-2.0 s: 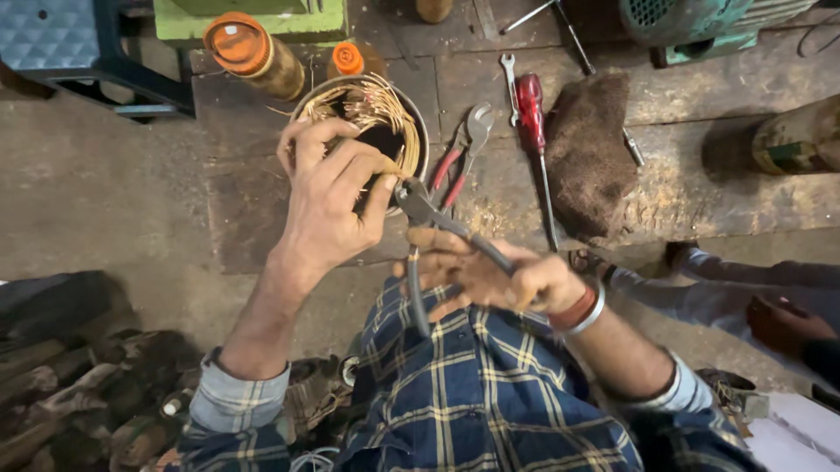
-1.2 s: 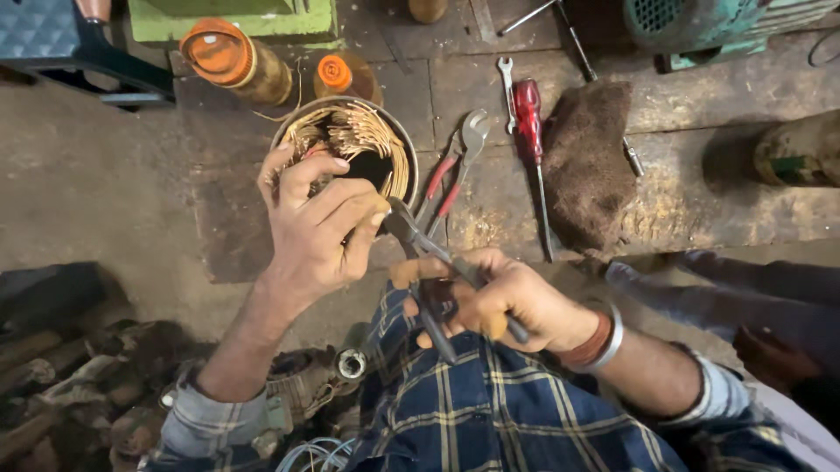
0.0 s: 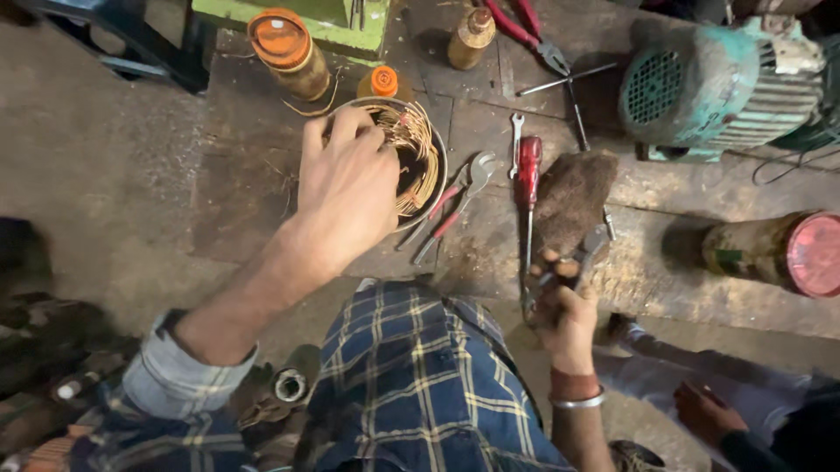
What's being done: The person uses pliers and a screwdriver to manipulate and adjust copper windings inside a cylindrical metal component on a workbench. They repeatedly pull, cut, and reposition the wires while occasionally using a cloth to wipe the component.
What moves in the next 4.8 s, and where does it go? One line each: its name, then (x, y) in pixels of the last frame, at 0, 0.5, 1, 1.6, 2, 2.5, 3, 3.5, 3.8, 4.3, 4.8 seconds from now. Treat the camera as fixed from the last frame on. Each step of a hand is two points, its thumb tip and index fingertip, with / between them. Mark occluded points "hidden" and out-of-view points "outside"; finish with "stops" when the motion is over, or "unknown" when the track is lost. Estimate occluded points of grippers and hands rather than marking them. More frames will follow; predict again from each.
grey-handled cutting pliers: (580, 260) (527, 257) (538, 254) (511, 262) (522, 248) (537, 269) (521, 296) (614, 332) (509, 339) (480, 263) (480, 263)
red-handled screwdriver: (529, 203) (529, 203) (529, 203) (529, 203) (529, 203) (529, 203) (529, 203) (529, 203) (529, 203) (535, 209) (656, 253)
cylindrical metal stator with copper windings: (381, 164) (376, 160) (378, 162) (390, 169) (392, 170) (382, 176) (382, 176) (382, 176) (386, 190) (382, 176) (387, 169)
left hand: (388, 187)/(378, 173) (401, 184)/(397, 174) (393, 218)/(400, 193) (422, 228)/(427, 220) (405, 238)/(430, 229) (323, 215)/(312, 212) (349, 237)/(331, 192) (316, 224)/(299, 188) (401, 243)/(397, 206) (406, 217)/(387, 201) (397, 219)/(385, 206)
right hand: (544, 282)/(552, 257) (519, 253)/(508, 232) (515, 261)/(513, 235) (527, 310)/(503, 262) (559, 294)/(540, 241) (542, 296)/(542, 273) (496, 305)/(519, 282) (577, 347)/(599, 315) (494, 329)/(508, 313) (519, 207)/(542, 200) (685, 265)/(685, 221)

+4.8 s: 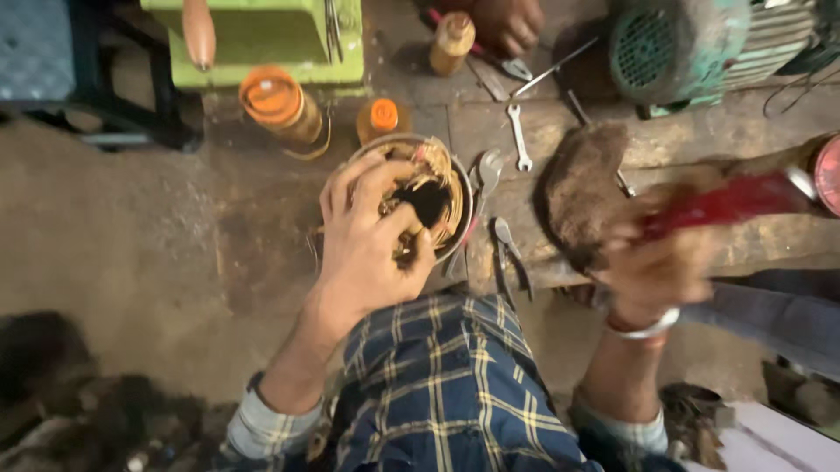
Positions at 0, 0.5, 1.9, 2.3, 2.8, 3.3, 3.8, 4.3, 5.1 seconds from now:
red-handled screwdriver: (682, 216) (618, 295) (584, 115) (590, 172) (581, 105) (565, 94) (564, 112) (595, 149) (534, 207)
cylindrical metal stator with copper windings: (411, 197) (407, 201) (393, 206) (392, 204) (391, 203) (391, 201) (387, 201) (389, 202) (401, 200)
left hand: (426, 238)/(412, 229) (436, 250)/(433, 229) (434, 251)/(419, 217) (428, 250)/(412, 218) (429, 251)/(416, 208) (436, 250)/(420, 220) (438, 250)/(417, 207) (425, 245)/(408, 207) (428, 266)/(422, 253)
right hand: (711, 221)/(701, 177) (839, 435)/(744, 369) outside/(690, 45) (792, 119)/(688, 149) outside/(694, 31) outside outside/(647, 39) (737, 68)/(675, 101) (493, 276)/(514, 255)

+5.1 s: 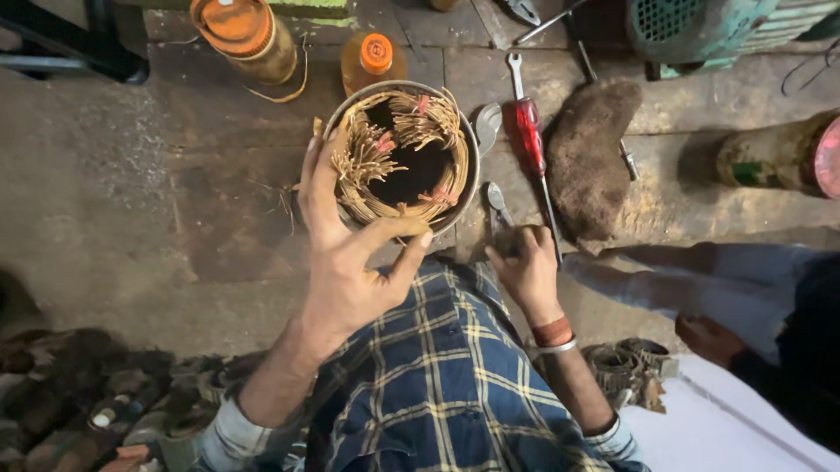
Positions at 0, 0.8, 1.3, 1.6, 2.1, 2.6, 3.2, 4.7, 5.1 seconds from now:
grey-handled cutting pliers: (504, 220) (490, 262) (487, 244) (475, 242) (499, 245) (486, 236) (501, 243) (535, 239) (535, 221)
cylindrical metal stator with copper windings: (402, 160) (402, 162) (405, 165) (404, 166) (405, 172) (405, 175) (405, 168) (378, 140) (394, 143)
left hand: (424, 235)/(418, 220) (429, 221)/(416, 187) (467, 240)/(420, 204) (475, 241)/(423, 205) (479, 240)/(422, 210) (475, 243)/(428, 211) (472, 267)/(425, 189) (307, 252)/(250, 191) (386, 205)/(378, 190)
right hand: (483, 242)/(506, 221) (553, 364)/(449, 272) (595, 313)/(462, 284) (601, 294)/(457, 290) (546, 269)/(483, 274) (597, 307)/(503, 288) (518, 270)/(490, 243) (506, 204)/(508, 195) (520, 223)/(521, 207)

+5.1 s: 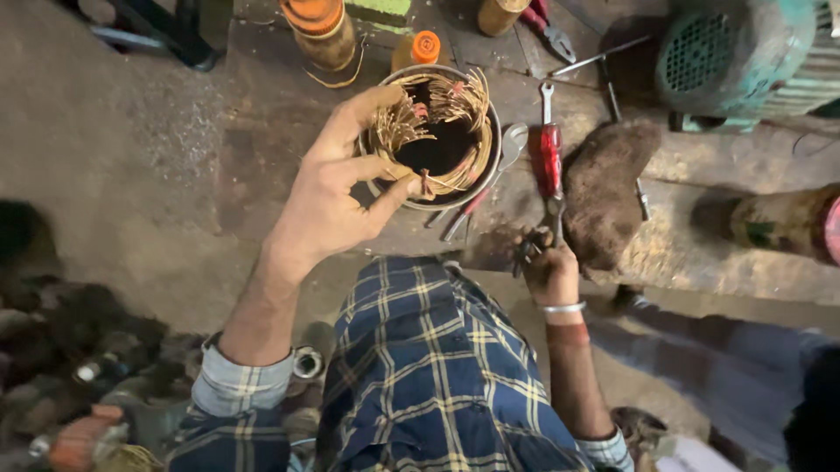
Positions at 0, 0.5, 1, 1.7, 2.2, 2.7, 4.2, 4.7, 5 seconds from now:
grey-handled cutting pliers: (547, 229) (484, 294) (414, 268) (413, 275) (408, 292) (398, 288) (528, 222) stops
cylindrical metal stator with copper windings: (429, 138) (440, 146) (440, 148) (437, 156) (434, 162) (437, 153) (416, 138) (429, 136) (426, 136)
left hand: (412, 186)/(408, 170) (405, 194)/(428, 167) (411, 197)/(410, 181) (403, 225)/(411, 193) (399, 239)/(410, 206) (387, 253)/(413, 191) (349, 190)/(314, 123) (425, 168)/(420, 57) (439, 144)/(428, 65)
right hand: (532, 244)/(535, 227) (510, 387)/(467, 284) (477, 355)/(396, 231) (488, 338)/(386, 242) (452, 365)/(382, 286) (383, 357)/(360, 330) (549, 127)/(545, 128) (441, 168)/(450, 40) (439, 146)/(471, 50)

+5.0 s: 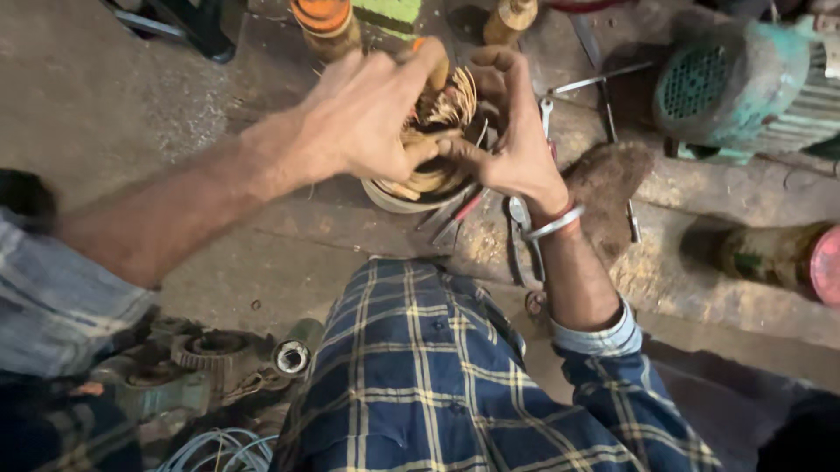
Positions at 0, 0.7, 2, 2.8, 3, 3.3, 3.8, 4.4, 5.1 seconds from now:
red-handled cable cutters: (459, 207) (485, 186) (521, 246) (546, 244) (485, 194) (470, 182) (477, 228) (495, 273) (493, 270)
left hand: (436, 147)/(431, 70) (420, 180)/(401, 164) (513, 250)/(545, 192) (606, 202)/(662, 103) (530, 148)/(615, 11) (507, 142)/(572, 11) (470, 281)/(529, 114) (521, 212)/(471, 127) (523, 210)/(470, 118)
right hand: (436, 150)/(475, 59) (419, 215)/(495, 173) (510, 230)/(523, 212) (771, 446)/(643, 389) (707, 375)/(588, 335) (680, 361)/(561, 330) (551, 339)/(541, 284) (456, 355)/(571, 166) (481, 344)/(516, 108)

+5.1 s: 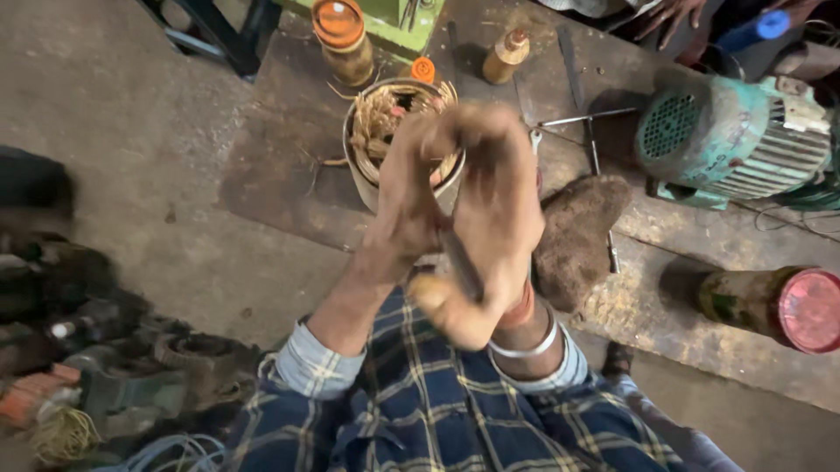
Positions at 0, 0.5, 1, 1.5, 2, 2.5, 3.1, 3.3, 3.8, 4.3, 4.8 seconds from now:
red-handled cable cutters: (453, 249) (433, 194) (450, 255) (415, 280) (458, 295) (479, 275) (470, 254) stops
cylindrical metal stator with copper windings: (403, 142) (403, 142) (414, 142) (425, 149) (422, 160) (416, 150) (413, 149) (409, 149) (415, 156) stops
left hand: (492, 210)/(447, 120) (494, 227)/(483, 216) (391, 185)/(410, 111) (406, 205)/(438, 123) (416, 203)/(450, 114) (426, 163)/(450, 95) (425, 159)/(423, 132) (426, 170)/(435, 143) (409, 193)/(407, 178) (418, 183)/(410, 137) (410, 196)/(424, 96)
right hand: (424, 292)/(480, 107) (516, 349)/(486, 317) (496, 314)/(452, 287) (398, 364)/(392, 345) (385, 284)/(422, 279) (464, 288)/(496, 266) (430, 186)/(436, 150) (429, 195)/(424, 150) (449, 165)/(469, 171) (435, 208)/(451, 156) (429, 196)/(453, 73)

